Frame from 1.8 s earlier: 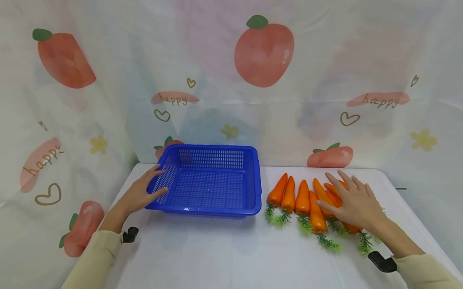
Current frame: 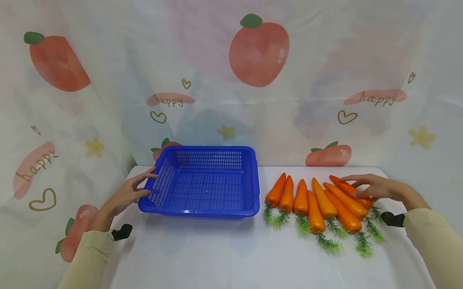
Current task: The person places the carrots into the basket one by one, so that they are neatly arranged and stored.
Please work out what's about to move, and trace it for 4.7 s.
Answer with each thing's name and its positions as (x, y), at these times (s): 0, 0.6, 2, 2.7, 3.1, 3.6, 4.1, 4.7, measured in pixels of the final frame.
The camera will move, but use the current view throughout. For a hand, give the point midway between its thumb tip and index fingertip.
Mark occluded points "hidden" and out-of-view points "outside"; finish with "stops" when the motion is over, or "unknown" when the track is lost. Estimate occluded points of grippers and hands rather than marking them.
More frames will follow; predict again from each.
orange carrot with green leaves: (353, 193) (353, 192) (352, 163) (323, 155) (297, 151) (260, 149) (220, 155) (187, 173)
right hand: (353, 189) (351, 189) (352, 157) (324, 149) (298, 147) (262, 144) (223, 150) (191, 167)

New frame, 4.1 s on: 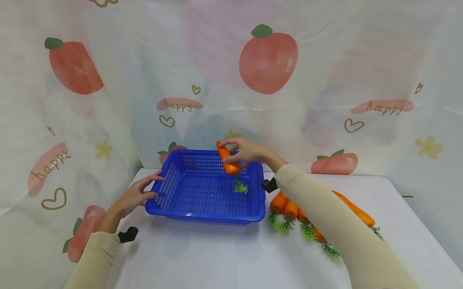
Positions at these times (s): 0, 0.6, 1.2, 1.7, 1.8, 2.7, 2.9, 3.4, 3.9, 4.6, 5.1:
orange carrot with green leaves: (227, 159) (194, 177) (184, 186) stops
right hand: (230, 154) (197, 170) (187, 180) (187, 183) (187, 183) (194, 181) (199, 180) (224, 175) (269, 172) (329, 181) (348, 190)

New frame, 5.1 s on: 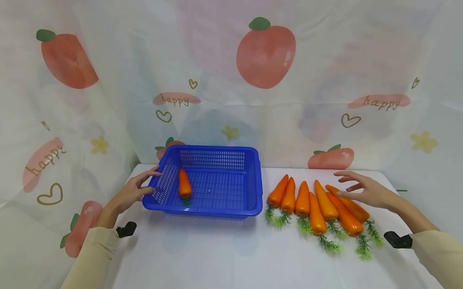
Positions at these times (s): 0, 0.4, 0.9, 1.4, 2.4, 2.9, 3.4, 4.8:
orange carrot with green leaves: (352, 206) (352, 206) (351, 203) (350, 203) (357, 196) (361, 182) (353, 176) (267, 152)
right hand: (344, 185) (346, 195) (348, 198) (348, 197) (352, 188) (354, 174) (348, 167) (268, 146)

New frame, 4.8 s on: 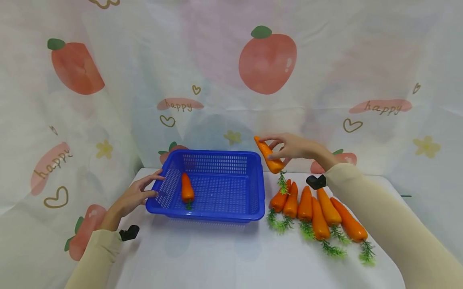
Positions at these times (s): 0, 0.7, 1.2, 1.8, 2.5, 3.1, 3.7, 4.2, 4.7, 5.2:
orange carrot with green leaves: (269, 156) (229, 163) (211, 175) (199, 184) (194, 188) stops
right hand: (271, 150) (231, 157) (213, 168) (202, 177) (197, 181) (197, 180) (208, 176) (229, 169) (269, 170) (308, 179)

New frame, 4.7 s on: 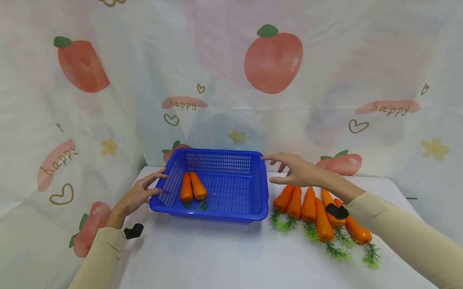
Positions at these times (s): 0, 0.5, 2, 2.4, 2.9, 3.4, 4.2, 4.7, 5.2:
orange carrot with green leaves: (354, 224) (354, 224) (354, 224) (354, 223) (354, 223) (354, 223) (362, 202) (362, 190) (350, 181)
right hand: (274, 170) (313, 180) (351, 209) (351, 211) (351, 212) (352, 212) (359, 194) (360, 182) (349, 174)

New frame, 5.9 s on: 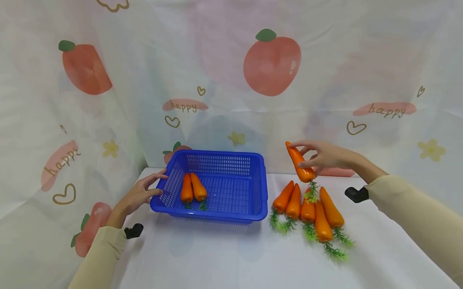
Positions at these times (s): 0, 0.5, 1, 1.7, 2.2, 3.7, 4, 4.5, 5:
orange carrot with green leaves: (301, 164) (267, 158) (235, 164) (213, 179) (209, 186) stops
right hand: (301, 157) (268, 151) (237, 158) (216, 172) (212, 179) (212, 179) (214, 176) (221, 166) (244, 165)

